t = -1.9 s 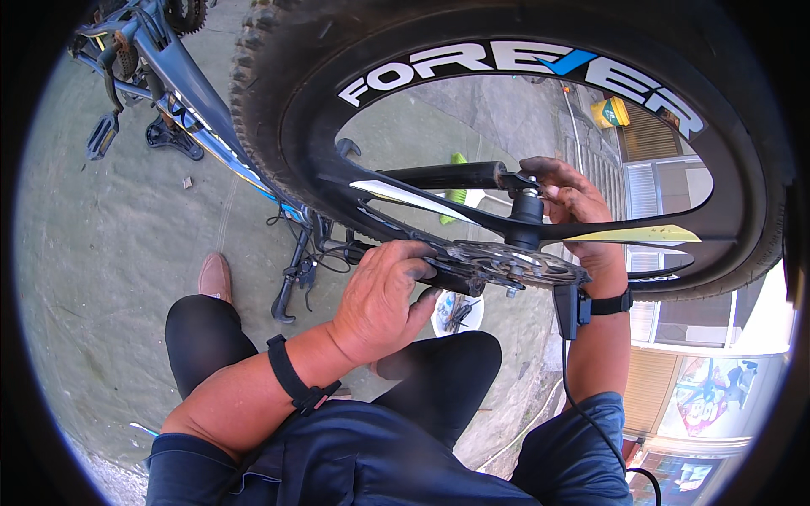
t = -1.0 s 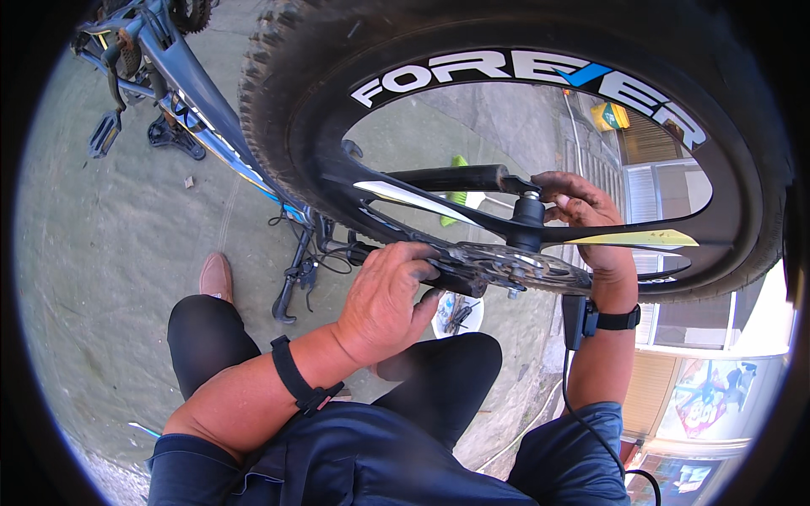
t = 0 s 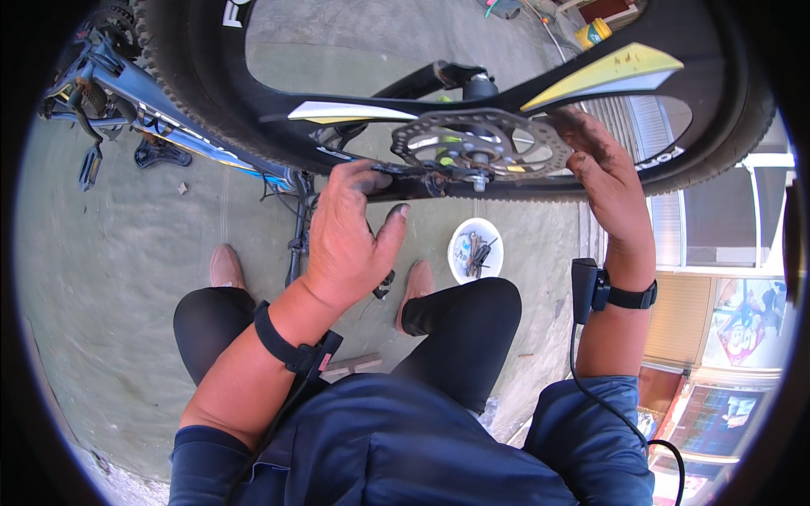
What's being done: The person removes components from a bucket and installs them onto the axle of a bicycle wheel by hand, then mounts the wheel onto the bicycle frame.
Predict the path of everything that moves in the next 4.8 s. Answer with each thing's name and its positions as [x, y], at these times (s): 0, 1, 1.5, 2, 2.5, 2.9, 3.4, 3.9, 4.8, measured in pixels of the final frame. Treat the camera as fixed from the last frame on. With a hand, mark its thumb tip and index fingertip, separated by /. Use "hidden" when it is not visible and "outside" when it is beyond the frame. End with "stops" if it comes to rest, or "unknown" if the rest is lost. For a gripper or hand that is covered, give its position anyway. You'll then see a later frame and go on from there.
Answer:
black three-spoke bicycle wheel: [480, 114] [382, 102] stops
small metal wrench: hidden [471, 244] [471, 244] [471, 240] [456, 248] [454, 256] stops
left hand: [396, 210]/[378, 179] [244, 258]/[238, 242] [285, 297]/[278, 288] [289, 303]/[280, 295] [294, 300]/[284, 292] [296, 299]/[287, 291] unknown
right hand: [567, 147]/[554, 114] [489, 276]/[485, 274] [456, 263]/[458, 259] [461, 253]/[463, 248] [459, 252]/[459, 250] [452, 245]/[452, 245] [449, 252]/[450, 250] [449, 253]/[450, 256] [517, 262]/[516, 264]

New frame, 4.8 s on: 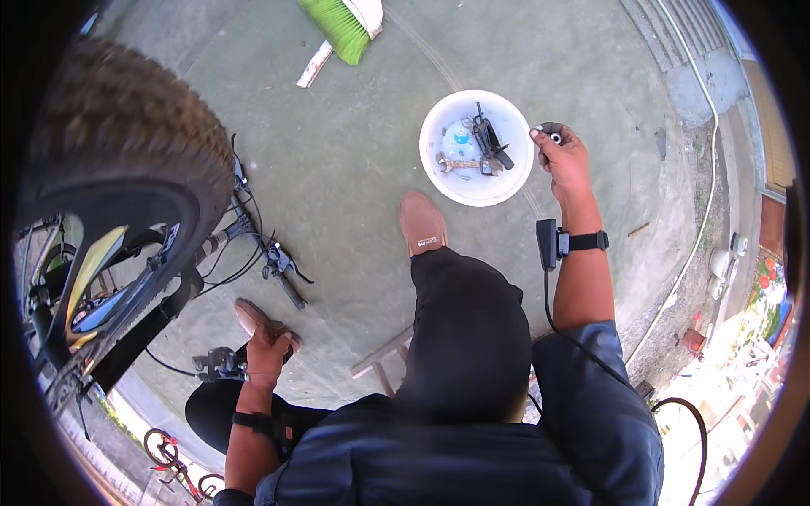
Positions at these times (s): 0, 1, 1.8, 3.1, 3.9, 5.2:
silver axle nut: [556, 138] [281, 419] [92, 326] [83, 308] [84, 320] [83, 320]
silver axle nut: hidden [285, 407] [260, 405] hidden [258, 407] [260, 412]
left hand: [285, 335]/[279, 328] [260, 366]/[295, 369] [229, 391]/[253, 393] unknown
right hand: [533, 131]/[537, 130] [286, 429]/[277, 416] [102, 337]/[95, 320] [82, 314]/[105, 305] [79, 324]/[100, 321] [75, 319]/[99, 326]

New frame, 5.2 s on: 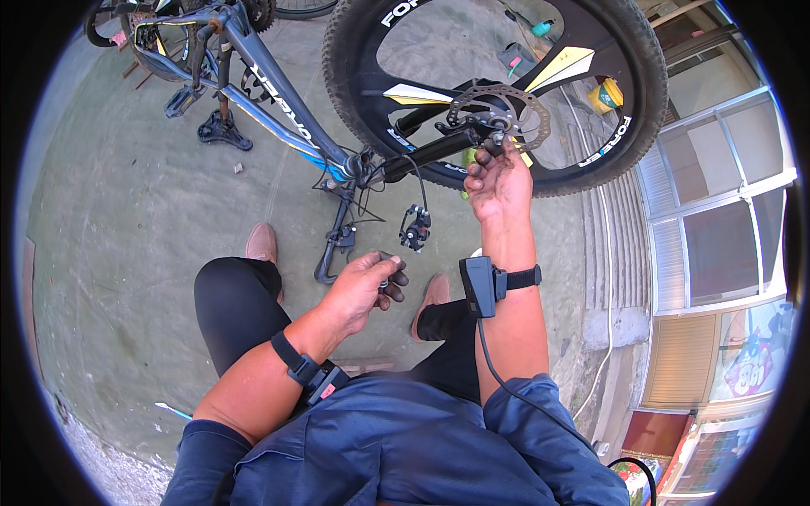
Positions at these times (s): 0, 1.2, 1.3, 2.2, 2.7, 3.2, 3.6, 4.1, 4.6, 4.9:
silver axle nut: [383, 285] hidden hidden hidden hidden hidden hidden [376, 221] [465, 61] [466, 66]
right hand: [509, 136]/[490, 146] [511, 136]/[488, 143] [511, 136]/[489, 143] [509, 136]/[488, 143] [509, 136]/[488, 142] [510, 137]/[487, 143] [509, 136]/[488, 144] [508, 138]/[487, 140] [549, 147]/[545, 145] [527, 137]/[527, 124]

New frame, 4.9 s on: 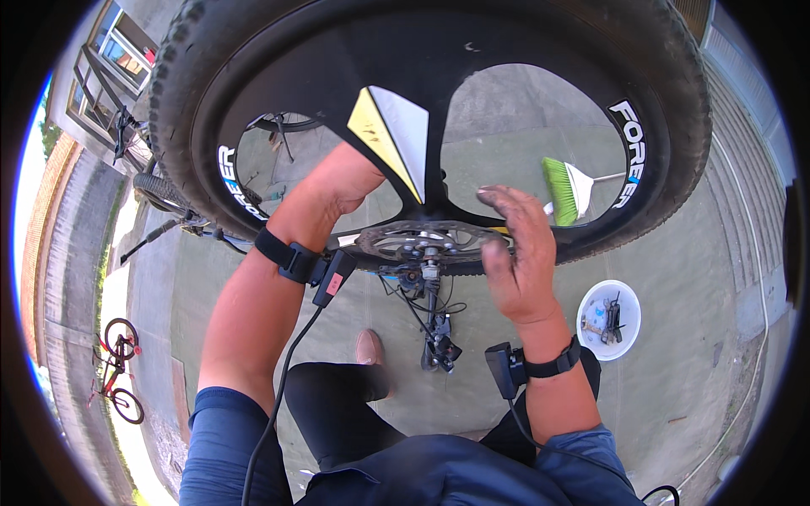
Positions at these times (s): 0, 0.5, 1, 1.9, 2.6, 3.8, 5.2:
silver axle nut: [380, 174] [400, 169] [418, 165] [419, 164] [417, 165] hidden hidden
right hand: [480, 239]/[489, 202] [461, 245]/[472, 215] [457, 248]/[466, 214] [451, 250]/[463, 216] [454, 247]/[467, 212] [457, 255]/[467, 216] [464, 250]/[465, 215]

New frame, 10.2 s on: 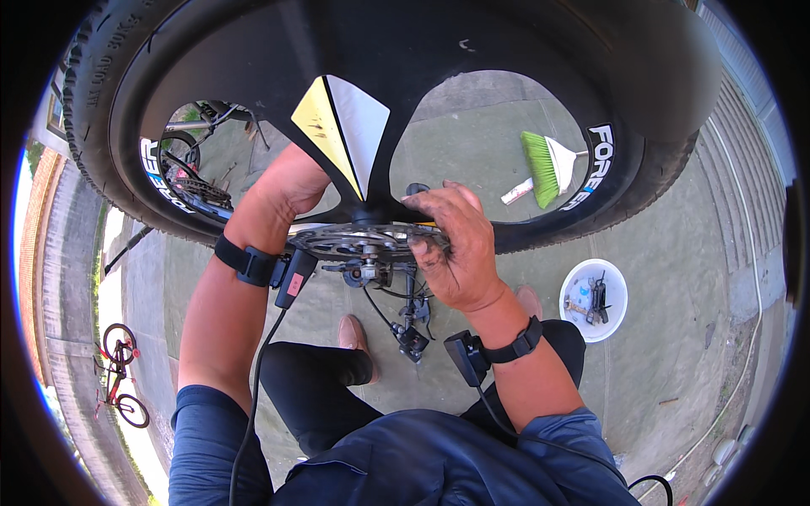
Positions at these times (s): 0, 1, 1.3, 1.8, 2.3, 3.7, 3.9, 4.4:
left hand: [369, 140]/[373, 130] [369, 137]/[375, 129] [368, 137]/[372, 131] [371, 140]/[370, 126] [376, 138]/[371, 131] [372, 139]/[370, 129] [332, 141]/[336, 122] [258, 284]/[259, 259]
right hand: [408, 240]/[415, 205] [410, 246]/[417, 204] [409, 246]/[417, 203] [410, 247]/[416, 203] [409, 245]/[416, 203] [410, 242]/[418, 203] [408, 241]/[420, 202] [443, 251]/[462, 213]

